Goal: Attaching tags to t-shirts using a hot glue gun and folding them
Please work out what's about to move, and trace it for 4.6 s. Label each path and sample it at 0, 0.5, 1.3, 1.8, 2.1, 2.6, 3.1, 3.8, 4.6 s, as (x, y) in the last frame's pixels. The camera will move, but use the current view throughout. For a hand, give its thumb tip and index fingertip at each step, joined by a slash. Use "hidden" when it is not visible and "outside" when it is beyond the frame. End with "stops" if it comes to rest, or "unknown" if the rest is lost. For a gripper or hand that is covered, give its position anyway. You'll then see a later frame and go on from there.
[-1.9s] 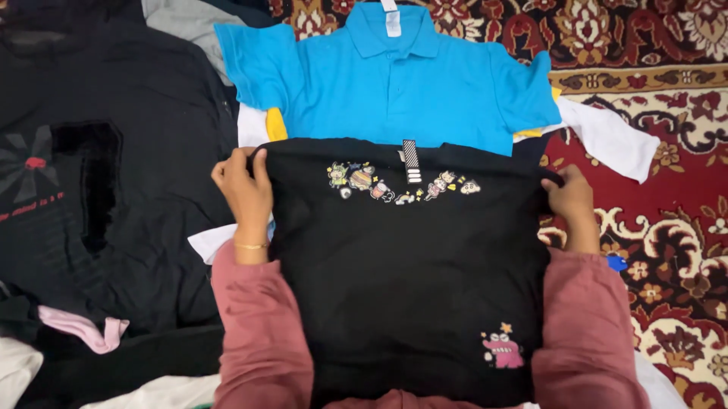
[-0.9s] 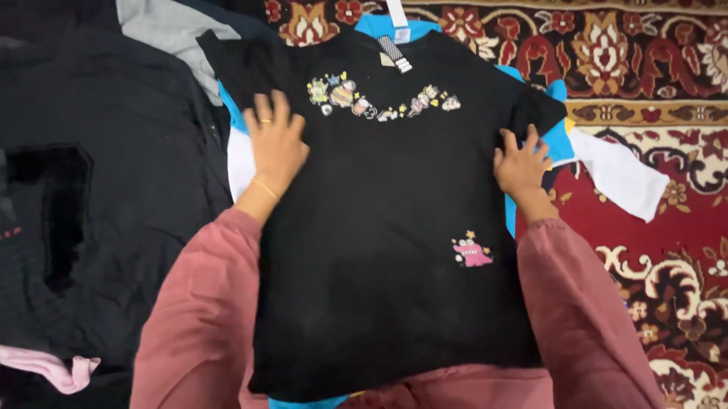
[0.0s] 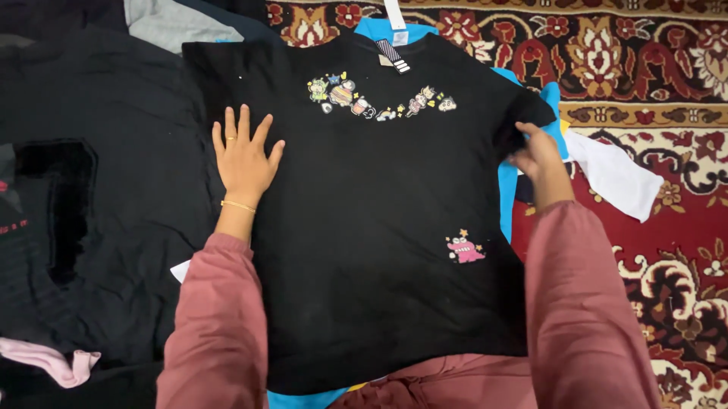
black t-shirt with cartoon print: (384, 207) (379, 206) (382, 208) (381, 221) (386, 223) (383, 227) (383, 237) (380, 227) (359, 216)
left hand: (283, 142)/(269, 117) (280, 150)/(265, 123) (274, 357)/(259, 326) (266, 401)/(260, 375) outside/(238, 384) outside/(261, 403) outside/(263, 388) outside/(276, 402) outside
right hand: (520, 119)/(525, 125) (553, 139)/(573, 149) (527, 354)/(542, 322) (557, 372)/(559, 360) (583, 359)/(585, 354) (587, 369)/(588, 359) (559, 403)/(573, 397) (491, 380)/(487, 373) (391, 363)/(386, 354)

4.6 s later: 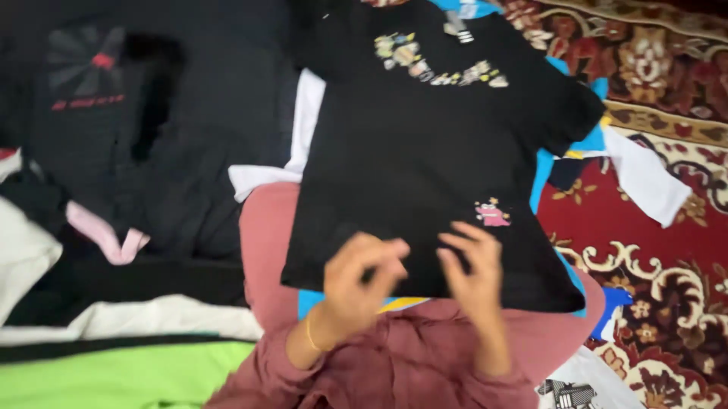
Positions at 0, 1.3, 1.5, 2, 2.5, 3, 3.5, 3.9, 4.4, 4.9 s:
black t-shirt with number 7 and red text: (154, 114) (154, 114) (154, 114) (154, 114) (154, 114) (161, 98) (158, 103) (149, 101) (157, 102) (158, 97)
left hand: (395, 265)/(393, 259) (252, 205)/(226, 174) (252, 198)/(235, 191) (250, 194)/(241, 179) (238, 178)/(234, 181) (212, 177)/(211, 179) (249, 152)/(239, 150) (217, 140)/(218, 147) (253, 136)/(243, 114) (225, 128)/(215, 113)
right hand: (443, 249)/(442, 237) (263, 186)/(258, 175) (252, 163)/(257, 161) (289, 162)/(295, 169) (293, 162)/(299, 169) (294, 165)/(302, 171) (296, 165)/(303, 169) (294, 164)/(299, 167) (288, 164)/(274, 137) (241, 135)/(252, 124)

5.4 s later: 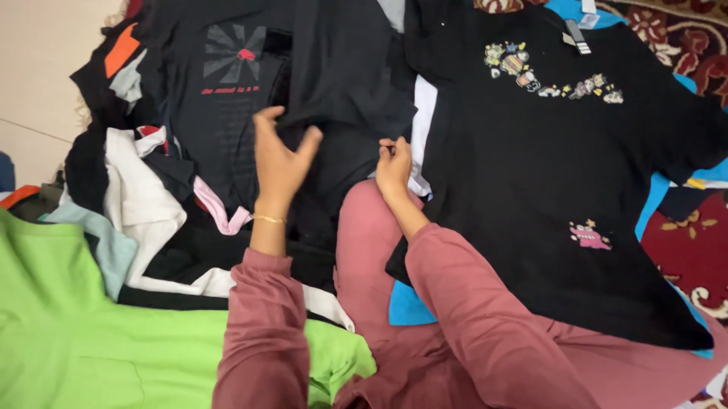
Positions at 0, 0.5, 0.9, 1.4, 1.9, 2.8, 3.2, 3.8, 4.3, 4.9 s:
black t-shirt with number 7 and red text: (290, 102) (289, 94) (266, 134) (282, 139) (284, 131) (381, 121) (650, 52) (566, 174) (581, 181) (538, 169)
left hand: (305, 138)/(280, 109) (259, 190)/(257, 178) (396, 209)/(381, 174) (232, 170)/(209, 166) (206, 152)/(203, 154) (199, 49)/(142, 3) (425, 22)/(418, 13) (402, 258)/(396, 244) (499, 255)/(503, 193) (394, 222)/(391, 226)
right hand: (381, 149)/(382, 143) (390, 155)/(405, 134) (353, 195)/(354, 174) (403, 174)/(373, 166) (374, 205)/(370, 191) (675, 113)/(674, 119) outside (610, 320)/(626, 299) (701, 278)/(709, 277) (666, 278)/(677, 278)

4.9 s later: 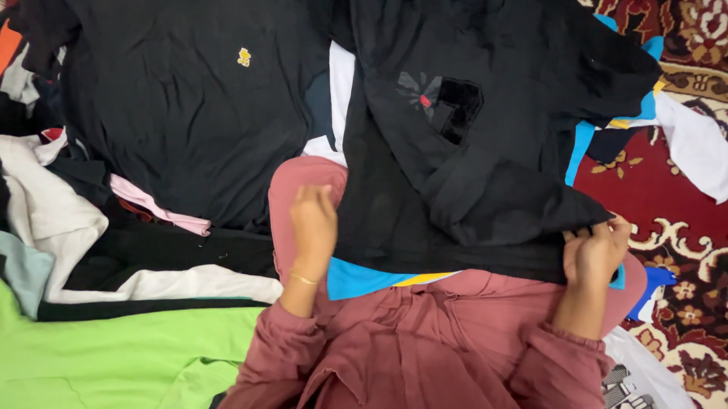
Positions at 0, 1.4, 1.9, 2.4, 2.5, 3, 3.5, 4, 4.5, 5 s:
black t-shirt with number 7 and red text: (466, 119) (485, 128) (476, 154) (478, 142) (482, 139) (477, 145) (460, 207) (445, 215) (456, 236) (444, 243)
left hand: (330, 190)/(328, 195) (439, 186)/(434, 180) (334, 188)/(370, 182) (385, 133)/(384, 145) (407, 128)/(382, 130) (409, 172)/(422, 152) (324, 269)/(341, 234) (346, 201)/(345, 194) (327, 230)/(323, 210) (397, 188)/(388, 165)
right hand: (596, 214)/(606, 213) (570, 217)/(581, 201) (610, 261)/(615, 232) (586, 252)/(605, 232) (590, 243)/(602, 230) (600, 235)/(617, 208) (615, 353)/(607, 323) (571, 280)/(568, 270) (630, 326)/(635, 313) (527, 233)/(543, 215)

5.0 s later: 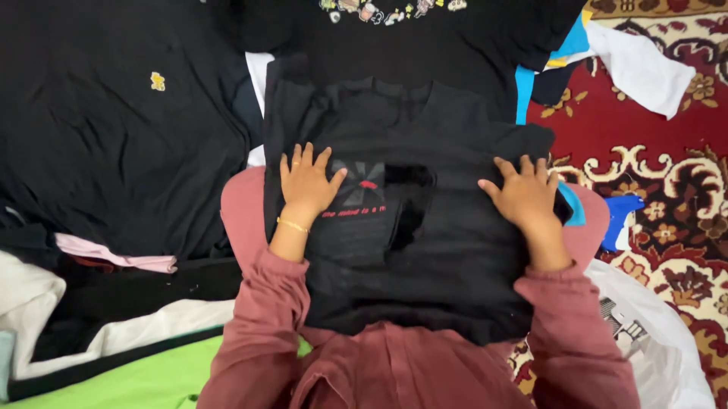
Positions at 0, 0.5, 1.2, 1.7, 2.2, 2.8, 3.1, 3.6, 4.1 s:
white plastic bag of tags: (637, 332) (637, 332) (637, 332) (638, 336) (632, 340) (649, 342) (641, 326) (647, 329) (654, 335)
left hand: (343, 169)/(329, 148) (393, 222)/(381, 190) (525, 323)/(544, 292) (546, 367)/(556, 351) (542, 368)/(554, 350) (549, 348)/(547, 337) (549, 350)/(548, 341) (563, 347)/(552, 330) (545, 364)/(560, 356)
right hand: (483, 180)/(495, 158) (429, 228)/(438, 193) (663, 326)/(665, 325) (630, 351)/(641, 355) (588, 315)/(627, 315) (632, 322)/(624, 321) (621, 310)/(630, 309) (602, 316)/(609, 299) (664, 344)/(658, 340)

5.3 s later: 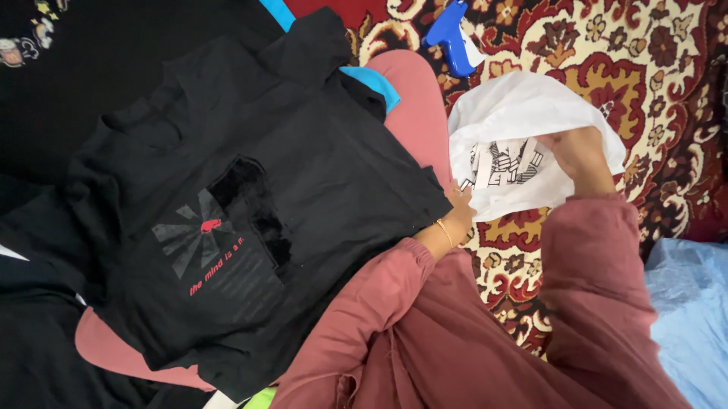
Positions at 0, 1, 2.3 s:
white plastic bag of tags: (527, 145) (524, 140) (524, 129)
left hand: (467, 220)/(469, 214) (465, 210)/(463, 199) (470, 185)/(463, 165)
right hand: (555, 120)/(556, 109) (497, 138)/(520, 132) (502, 134)/(530, 123)

